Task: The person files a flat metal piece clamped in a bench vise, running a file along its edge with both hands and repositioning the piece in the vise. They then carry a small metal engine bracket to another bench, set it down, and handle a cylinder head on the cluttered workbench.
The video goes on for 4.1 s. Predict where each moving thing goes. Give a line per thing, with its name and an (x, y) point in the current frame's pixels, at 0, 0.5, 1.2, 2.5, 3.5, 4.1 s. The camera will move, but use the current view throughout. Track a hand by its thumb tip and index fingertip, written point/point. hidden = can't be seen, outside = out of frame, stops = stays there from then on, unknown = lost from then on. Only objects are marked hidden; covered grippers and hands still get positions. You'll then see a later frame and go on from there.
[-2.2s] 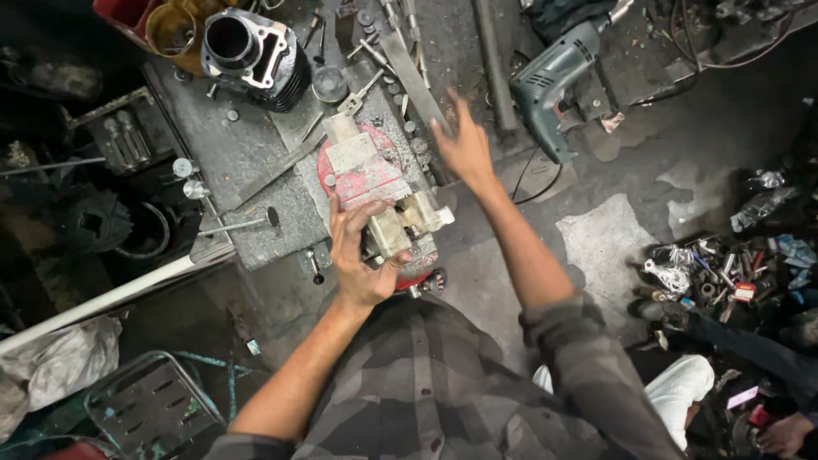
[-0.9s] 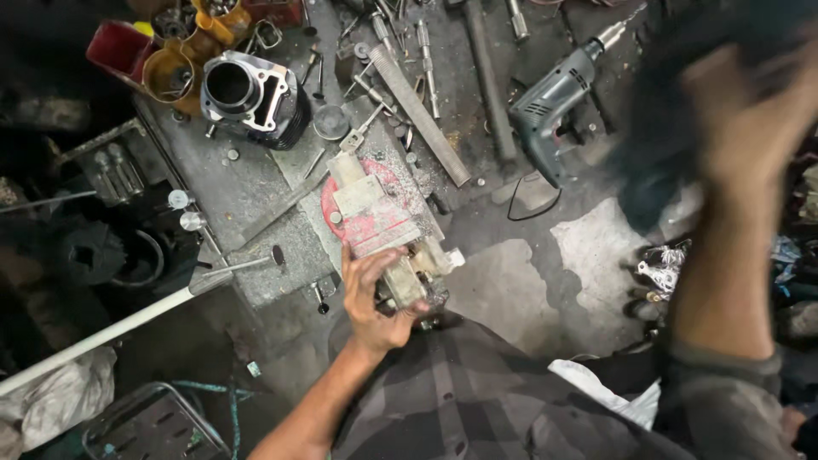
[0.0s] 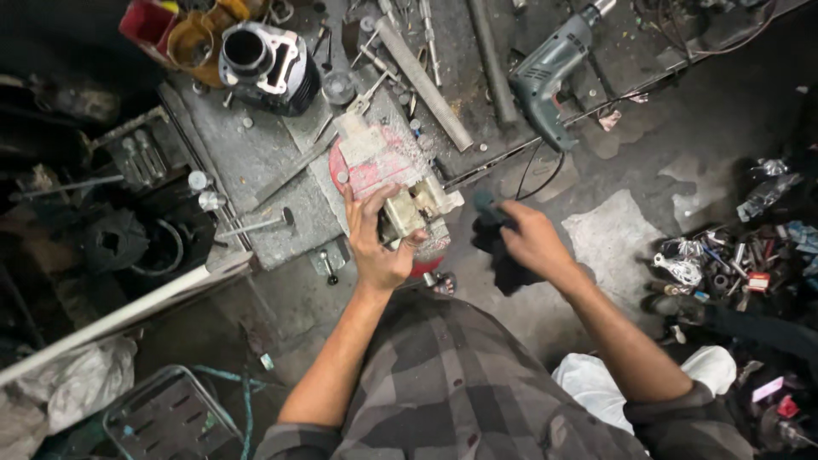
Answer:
metal engine rocker bracket: (419, 210) (417, 209) (416, 216) (305, 273) (392, 365) (339, 428)
dark cloth rag: (502, 248) (511, 209) (516, 21) stops
steel vise handle: (432, 281) (432, 281) (393, 293) (464, 253) stops
left hand: (431, 229)/(392, 188) (434, 231)/(394, 188) (423, 246)/(409, 192) (238, 253)/(266, 236) (353, 327)/(384, 330) (316, 391)/(336, 375)
right hand: (502, 229)/(492, 201) (513, 141)/(501, 164) (383, 313)/(373, 288) (450, 233)/(449, 222) (422, 334)/(418, 312) (402, 407)/(402, 382)

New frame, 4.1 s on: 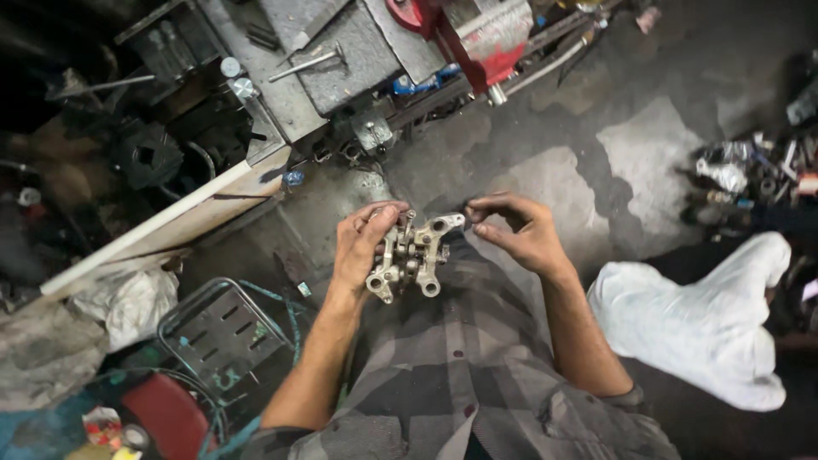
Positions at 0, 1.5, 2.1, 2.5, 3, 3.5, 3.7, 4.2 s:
metal engine rocker bracket: (412, 256) (667, 147) outside outside outside outside outside outside
left hand: (389, 212)/(403, 210) (639, 119)/(664, 141) outside outside outside outside outside outside
right hand: (476, 231)/(474, 207) (700, 125)/(711, 112) outside outside outside outside outside outside

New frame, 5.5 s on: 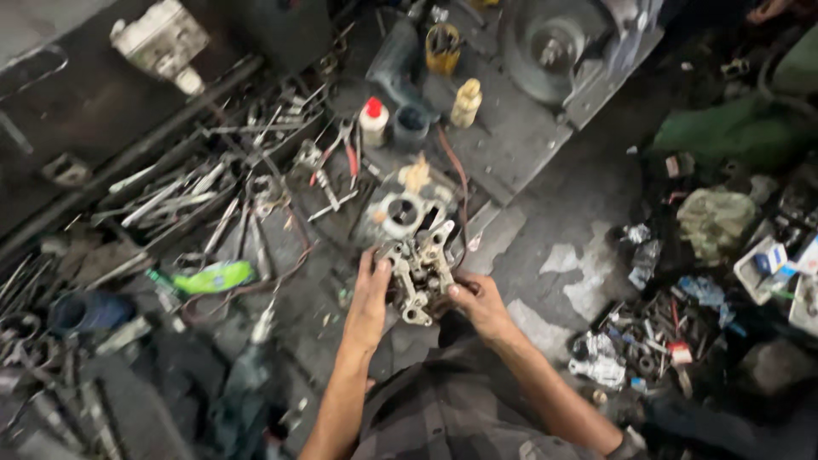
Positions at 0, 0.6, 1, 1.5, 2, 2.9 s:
metal engine rocker bracket: (419, 271) (435, 61) outside (434, 7) (448, 7) (448, 7)
left hand: (383, 261)/(390, 243) (374, 234)/(372, 221) (320, 326)/(314, 314) (317, 331)/(311, 320) (340, 289)/(337, 283) (400, 236)/(358, 221)
right hand: (452, 287)/(439, 282) (460, 77)/(442, 101) outside outside (442, 50)/(429, 44) (411, 197)/(399, 183)

